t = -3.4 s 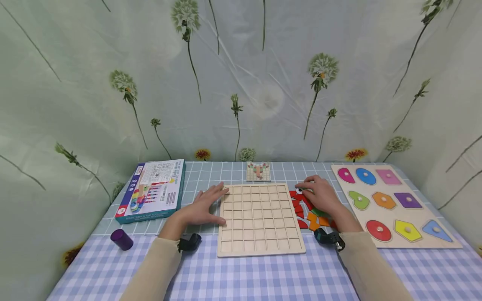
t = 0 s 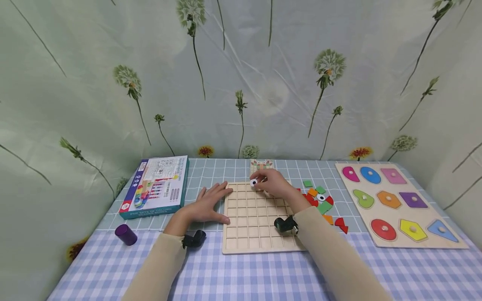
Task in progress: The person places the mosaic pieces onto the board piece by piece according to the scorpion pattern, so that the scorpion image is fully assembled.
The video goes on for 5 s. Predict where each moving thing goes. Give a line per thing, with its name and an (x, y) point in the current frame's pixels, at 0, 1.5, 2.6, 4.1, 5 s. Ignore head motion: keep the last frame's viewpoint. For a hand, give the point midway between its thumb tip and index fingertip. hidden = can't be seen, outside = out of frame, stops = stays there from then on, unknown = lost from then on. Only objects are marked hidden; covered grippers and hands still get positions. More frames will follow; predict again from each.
right hand: (250, 184) (247, 186) (253, 188) (316, 196) (318, 199)

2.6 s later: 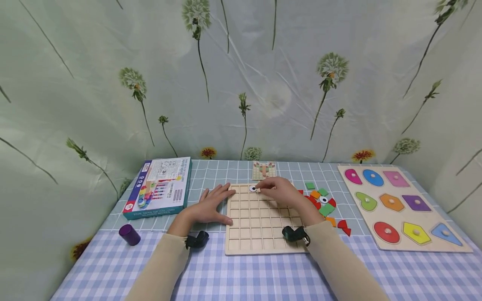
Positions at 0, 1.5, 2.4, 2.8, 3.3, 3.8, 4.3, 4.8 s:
white eye mosaic tile: (324, 200) (324, 200) (323, 197) (317, 188) (302, 182) (288, 183) (280, 185) (274, 187)
right hand: (256, 190) (319, 198) (321, 201) (313, 191) (300, 182) (286, 183) (277, 185) (272, 187)

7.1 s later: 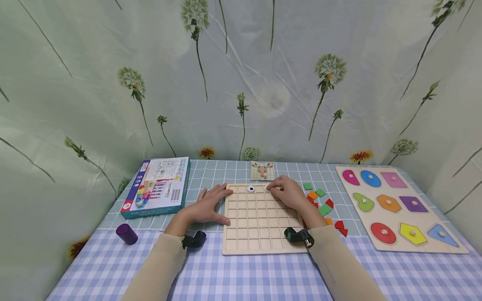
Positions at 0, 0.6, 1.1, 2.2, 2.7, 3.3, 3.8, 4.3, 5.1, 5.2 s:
green square mosaic tile: (308, 186) (308, 186) hidden (308, 186) (307, 184) (290, 186) (280, 195) stops
right hand: (266, 191) (271, 186) (299, 180) (305, 187) (304, 184) (288, 187) (278, 196) (277, 195) (290, 184) (292, 185)

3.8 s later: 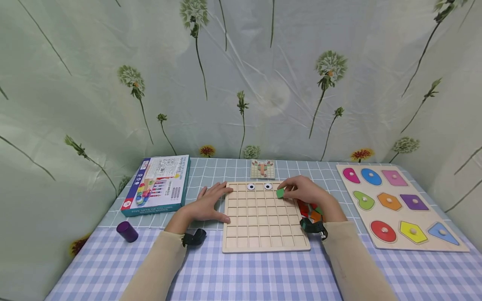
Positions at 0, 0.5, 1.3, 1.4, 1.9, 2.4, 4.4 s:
red quarter-circle mosaic tile: (297, 192) (297, 192) (297, 192) (297, 192) (297, 192) (298, 191) (281, 182)
right hand: (278, 194) (277, 193) (290, 183) (292, 183) (294, 190) (295, 190) (279, 182)

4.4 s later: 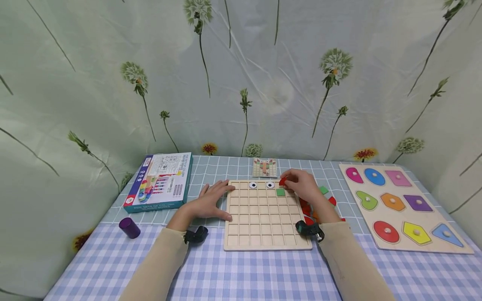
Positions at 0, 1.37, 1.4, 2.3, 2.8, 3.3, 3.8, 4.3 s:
right hand: (281, 181) (278, 183) (278, 183) (279, 184) (280, 188) (292, 184) (301, 194) (303, 196)

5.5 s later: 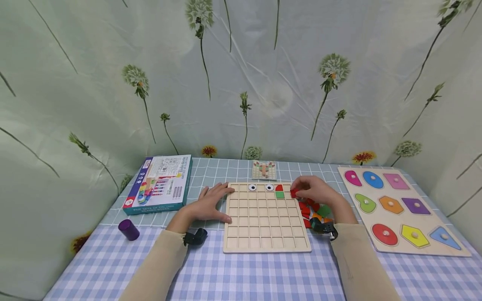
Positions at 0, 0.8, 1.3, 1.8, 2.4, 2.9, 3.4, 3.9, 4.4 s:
red quarter-circle mosaic tile: (311, 200) (311, 200) (311, 200) (311, 200) (311, 200) (311, 200) (311, 200) (310, 198) (301, 188)
right hand: (292, 193) (287, 194) (286, 194) (286, 193) (294, 189) (304, 192) (306, 198) (308, 199) (298, 188)

